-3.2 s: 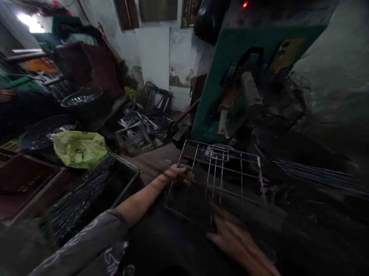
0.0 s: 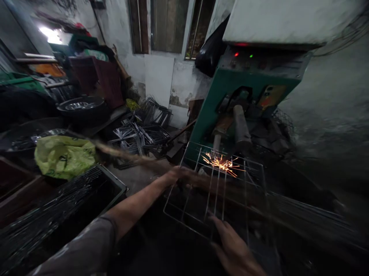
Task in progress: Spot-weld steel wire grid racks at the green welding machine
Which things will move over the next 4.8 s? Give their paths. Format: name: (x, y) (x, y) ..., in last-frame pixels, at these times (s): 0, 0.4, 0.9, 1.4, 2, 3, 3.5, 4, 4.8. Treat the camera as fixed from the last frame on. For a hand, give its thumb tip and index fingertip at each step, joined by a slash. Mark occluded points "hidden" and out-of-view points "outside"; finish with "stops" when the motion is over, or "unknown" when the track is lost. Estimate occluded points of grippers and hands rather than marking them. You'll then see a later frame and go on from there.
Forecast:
steel wire grid rack: (219, 193) (218, 193) (219, 176) (213, 149) (207, 141) hidden hidden hidden (201, 175)
straight steel wire rod: (217, 192) (217, 193) (217, 175) (212, 147) (208, 139) hidden hidden hidden hidden
left hand: (189, 173)/(192, 173) (190, 173)/(192, 173) (191, 163)/(192, 162) (190, 144)/(191, 143) (188, 138)/(190, 136) unknown
right hand: (216, 241)/(209, 218) (218, 241)/(208, 218) (229, 219)/(222, 196) (233, 175)/(232, 165) (227, 161)/(227, 154) unknown

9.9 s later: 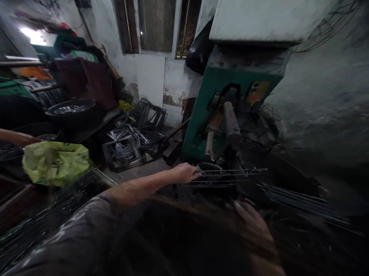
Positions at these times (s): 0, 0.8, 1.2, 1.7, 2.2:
steel wire grid rack: (228, 176) (228, 172) (226, 165) (224, 164) (229, 164)
left hand: (200, 176)/(193, 177) (206, 171)/(199, 173) (206, 165)/(199, 169) (206, 164)/(200, 169) (211, 162)/(206, 166)

